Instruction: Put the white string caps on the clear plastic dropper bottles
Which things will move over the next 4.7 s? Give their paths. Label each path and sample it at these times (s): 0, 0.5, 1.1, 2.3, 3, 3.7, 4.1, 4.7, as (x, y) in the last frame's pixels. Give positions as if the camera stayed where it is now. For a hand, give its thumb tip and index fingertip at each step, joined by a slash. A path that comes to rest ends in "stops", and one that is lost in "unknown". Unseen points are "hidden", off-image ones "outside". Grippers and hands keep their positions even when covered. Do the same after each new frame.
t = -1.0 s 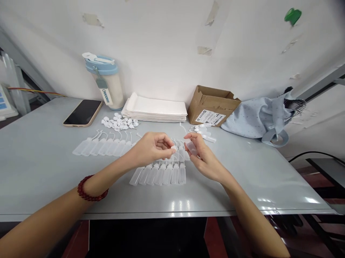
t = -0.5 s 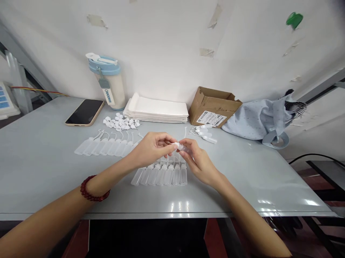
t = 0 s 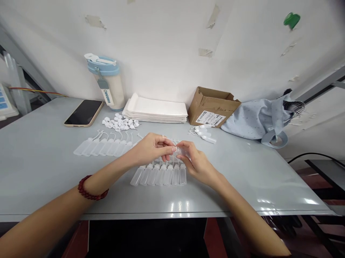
small white cap: (175, 149) (175, 151) (177, 152) (181, 155) stops
left hand: (177, 149)/(176, 153) (176, 154)/(179, 154) (181, 152)/(178, 155) (180, 158)/(181, 158) (183, 159)/(178, 162) (184, 159)/(174, 167) (182, 161)/(175, 167) (182, 158)/(174, 166)
right hand: (180, 155)/(177, 147) (179, 155)/(177, 148) (180, 150)/(180, 152) (183, 145)/(184, 152) (185, 146)/(186, 154) stops

